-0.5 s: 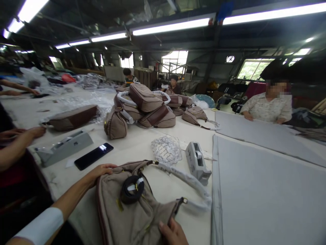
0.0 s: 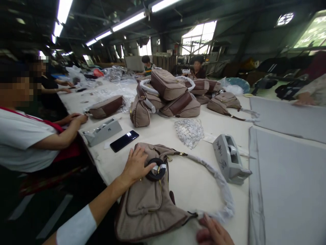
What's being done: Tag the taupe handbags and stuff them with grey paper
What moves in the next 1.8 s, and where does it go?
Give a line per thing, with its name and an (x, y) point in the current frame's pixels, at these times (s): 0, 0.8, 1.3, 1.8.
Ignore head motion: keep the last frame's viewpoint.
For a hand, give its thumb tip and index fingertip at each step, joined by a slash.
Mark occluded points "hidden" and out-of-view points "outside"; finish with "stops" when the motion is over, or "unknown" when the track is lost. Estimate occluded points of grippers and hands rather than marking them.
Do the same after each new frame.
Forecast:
taupe handbag with wrapped handle: (148, 197) (152, 198) (170, 185) (180, 189)
coiled dark strap: (155, 169) (188, 166) stops
grey paper sheet: (291, 191) (291, 191) (291, 191) outside
left hand: (153, 163)/(150, 158) (156, 171)/(161, 173) (172, 167)/(172, 166) (237, 224)/(237, 216)
right hand: (203, 210)/(199, 221) (206, 194)/(207, 202) outside/(260, 236) outside

